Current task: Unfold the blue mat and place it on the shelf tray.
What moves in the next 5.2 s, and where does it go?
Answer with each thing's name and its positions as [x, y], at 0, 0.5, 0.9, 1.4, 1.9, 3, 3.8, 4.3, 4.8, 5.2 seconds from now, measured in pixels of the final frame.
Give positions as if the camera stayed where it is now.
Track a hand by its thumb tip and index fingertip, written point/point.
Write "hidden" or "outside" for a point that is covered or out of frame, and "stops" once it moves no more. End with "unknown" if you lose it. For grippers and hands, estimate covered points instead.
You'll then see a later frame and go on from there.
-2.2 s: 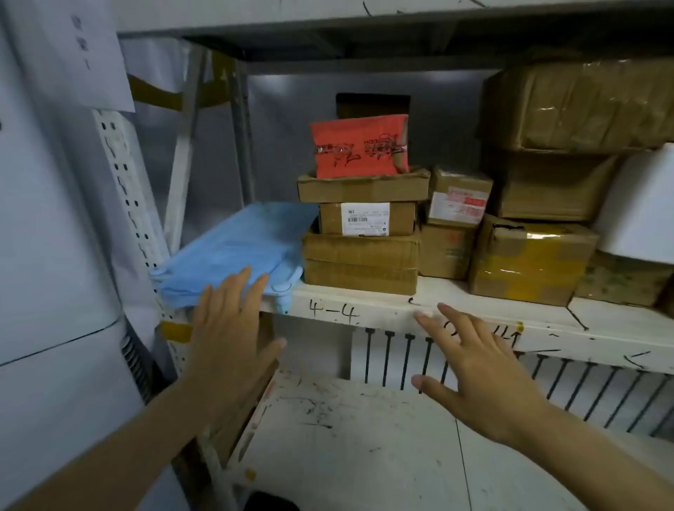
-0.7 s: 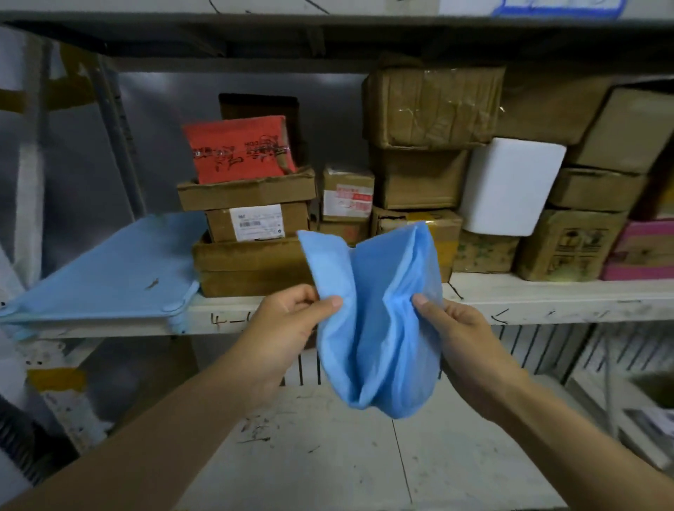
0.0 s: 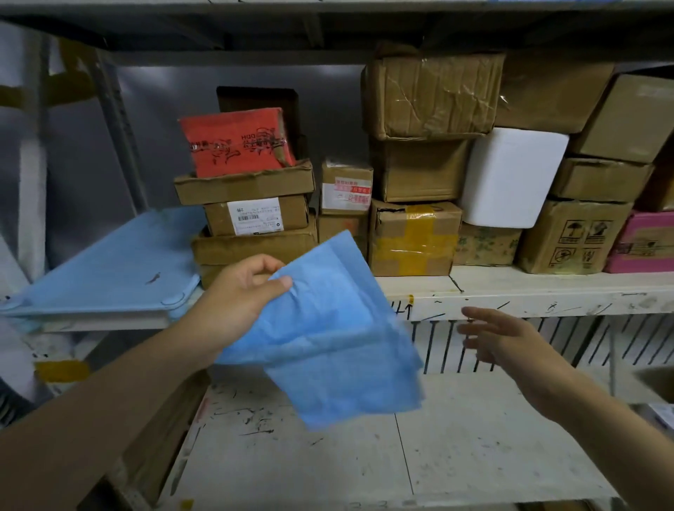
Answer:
blue and white mat: [332, 332] [318, 345] [370, 393] [371, 397] [342, 403] [419, 412] [366, 438] [351, 480] [284, 436] [286, 399]
left hand: [290, 279]/[292, 283] [289, 274]/[292, 275] [366, 354]/[342, 320] [369, 333]/[377, 337] [347, 321]/[357, 327] [350, 385]/[340, 357] [355, 353]/[354, 373] [311, 331]/[321, 342] [233, 309]/[237, 311] [156, 322]/[159, 342]
right hand: [475, 345]/[456, 314] [374, 355]/[377, 359] [396, 320]/[392, 334] [422, 273]/[381, 305] [359, 307]/[345, 321] [453, 267]/[431, 284] [473, 404]/[491, 383] [485, 461]/[479, 506] [406, 443]/[404, 457] [401, 336]/[398, 345]

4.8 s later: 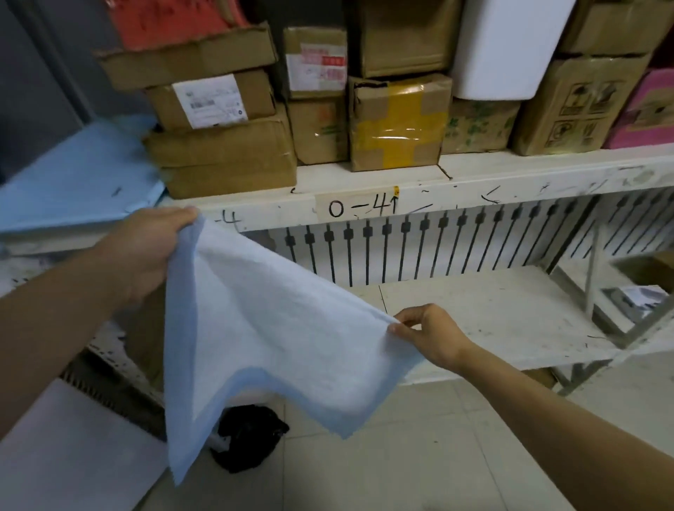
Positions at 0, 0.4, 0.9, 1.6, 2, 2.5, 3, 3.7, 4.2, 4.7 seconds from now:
blue and white mat: [274, 327] [271, 294] [191, 308] [203, 318] [216, 296] [235, 285] [237, 281] [241, 295] [203, 298] [113, 289]
left hand: [200, 209]/[208, 214] [118, 227]/[125, 247] [197, 196]/[176, 222] [130, 312]/[105, 290] [141, 300]/[117, 257] [141, 301]/[126, 272] [157, 293]/[140, 254] [152, 273]/[148, 268] [97, 216]/[88, 224] outside
right hand: [392, 325]/[390, 338] [385, 228]/[382, 238] [250, 271]/[246, 226] [212, 206]/[205, 231] [246, 179]/[234, 203] [263, 165]/[243, 182] [269, 168]/[248, 184] [297, 186]/[283, 196] [326, 204]/[318, 229] [229, 183]/[225, 205]

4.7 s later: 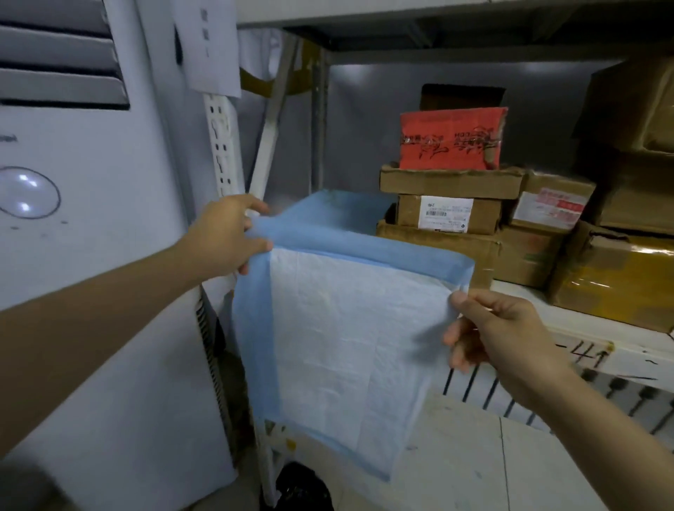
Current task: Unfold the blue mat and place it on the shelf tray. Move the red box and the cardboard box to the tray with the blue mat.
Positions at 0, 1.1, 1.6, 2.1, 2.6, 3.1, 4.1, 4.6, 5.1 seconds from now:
blue and white mat: [342, 342] [319, 256] [322, 251] [320, 247] [314, 237] stops
red box: [451, 138] [451, 138] [451, 138] [451, 138] [451, 138] [446, 140] [356, 108] [358, 102] [351, 119]
flat cardboard box: [450, 182] [450, 182] [450, 182] [450, 182] [450, 182] [437, 178] [328, 155] [320, 178] [339, 192]
left hand: [269, 242]/[268, 218] [314, 185]/[315, 180] [343, 212]/[341, 199] [341, 223]/[337, 210] [366, 156]/[366, 177] [398, 160]/[397, 173] [288, 144]/[297, 149] [284, 170]/[289, 176] [312, 190]/[312, 193]
right hand: [457, 291]/[445, 307] [350, 211]/[367, 209] [349, 215]/[361, 208] [343, 227]/[356, 222] [398, 152]/[402, 134] [470, 99]/[485, 141] [369, 99]/[425, 59] [366, 96]/[411, 81] [359, 116]/[393, 103]

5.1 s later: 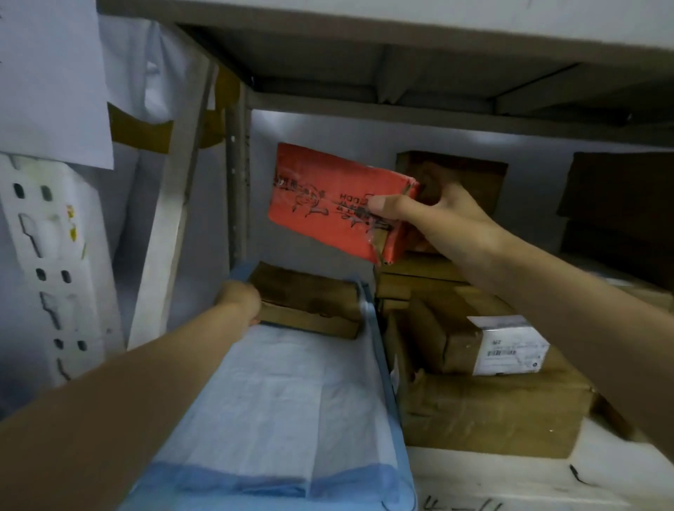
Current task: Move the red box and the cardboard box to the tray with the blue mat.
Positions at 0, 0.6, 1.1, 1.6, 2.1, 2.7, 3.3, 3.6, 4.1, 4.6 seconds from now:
red box: [339, 203] [299, 259] [299, 276] [313, 288] stops
flat cardboard box: [305, 301] [312, 319] [306, 323] stops
cardboard box with white barcode label: [479, 335] [479, 335] [479, 335] [479, 335] [503, 339] [535, 291] [546, 326] [573, 294] [545, 212] [455, 221]
wide brown cardboard box: [487, 406] [487, 406] [487, 406] [487, 406] [487, 406] [487, 406] [491, 409] [493, 380] [402, 290] [299, 224]
left hand: [248, 290]/[244, 290] [247, 273]/[254, 269] [263, 283]/[278, 278] [302, 256]/[292, 248] [448, 296]/[420, 311] [445, 256]/[449, 281] [440, 362]/[439, 364] [446, 326]/[427, 332] [320, 233]/[325, 254] [239, 176]/[247, 205]
right hand: [367, 204]/[395, 178] [311, 270]/[347, 203] [340, 287]/[333, 278] [400, 222]/[399, 162] [529, 305]/[536, 319] [584, 261]/[578, 270] [609, 301]/[597, 305] [650, 265]/[625, 268] [615, 200]/[578, 212] [517, 217]/[492, 226]

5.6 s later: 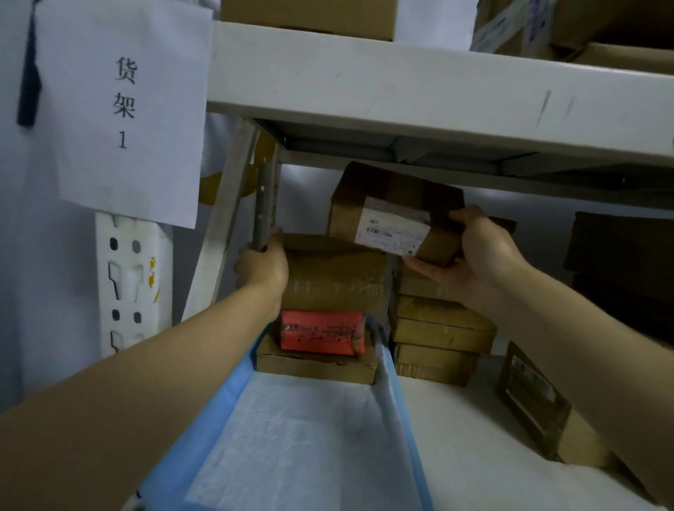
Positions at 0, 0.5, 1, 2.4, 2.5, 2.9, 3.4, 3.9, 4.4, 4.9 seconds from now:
cardboard box with white barcode label: [397, 215] [328, 223] stops
small taped cardboard box: [501, 228] [501, 228] [501, 228] [491, 226] [489, 230] [450, 292] [448, 315] [411, 352] [323, 413] [321, 431]
shallow brown cardboard box: [427, 284] [427, 284] [427, 284] [427, 284] [427, 284] [493, 288] [469, 275] [491, 263] [480, 265] [425, 306]
left hand: [273, 224]/[258, 243] [306, 242]/[282, 222] [304, 245]/[286, 233] [461, 182]/[444, 207] [449, 187]/[437, 207] [414, 239]/[405, 250] [411, 261]/[405, 272] [362, 293]/[357, 304] [266, 355]/[274, 370] [265, 377]/[279, 388]
right hand: [445, 218]/[441, 221] [356, 196]/[358, 203] [374, 216]/[380, 218] [550, 195]/[525, 213] [554, 208]/[524, 226] [493, 263]/[488, 279] [477, 263]/[472, 275] [541, 253]/[538, 260] [554, 271]/[534, 273] [499, 308]/[485, 316]

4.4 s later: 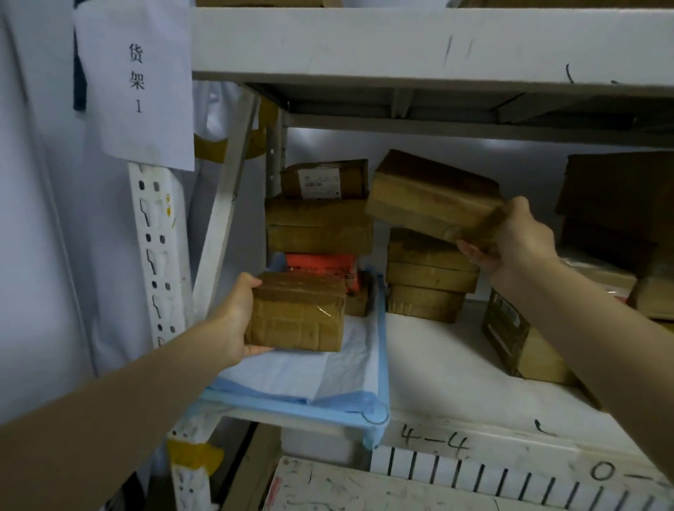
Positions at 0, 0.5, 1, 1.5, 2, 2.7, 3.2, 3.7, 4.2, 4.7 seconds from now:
small taped cardboard box: [297, 312] [294, 323] [297, 331] stops
shallow brown cardboard box: [435, 200] [386, 232] [310, 275] [302, 283] [317, 275] stops
brown cardboard box with dark printed lid: [431, 262] [431, 262] [431, 262] [431, 262] [431, 262] [431, 262] [446, 243] [473, 203] [468, 223] [493, 186]
small creased cardboard box: [424, 302] [424, 302] [424, 302] [424, 302] [424, 302] [424, 302] [424, 302] [434, 290] [432, 295] [447, 262]
left hand: [262, 278]/[272, 293] [264, 297]/[276, 306] [233, 256]/[259, 276] [237, 257]/[256, 277] [312, 209]/[301, 201] [419, 242]/[392, 252] [401, 237]/[377, 248] [399, 256]/[387, 264] [404, 269]/[384, 280] [418, 242]/[398, 242]
right hand: [506, 204]/[495, 209] [451, 237]/[439, 244] [360, 272]/[354, 279] [342, 275]/[349, 289] [427, 270]/[431, 285] [473, 244]/[483, 268] [467, 236]/[471, 268] [484, 187]/[485, 218] [481, 228]/[486, 251] [510, 184]/[513, 209]

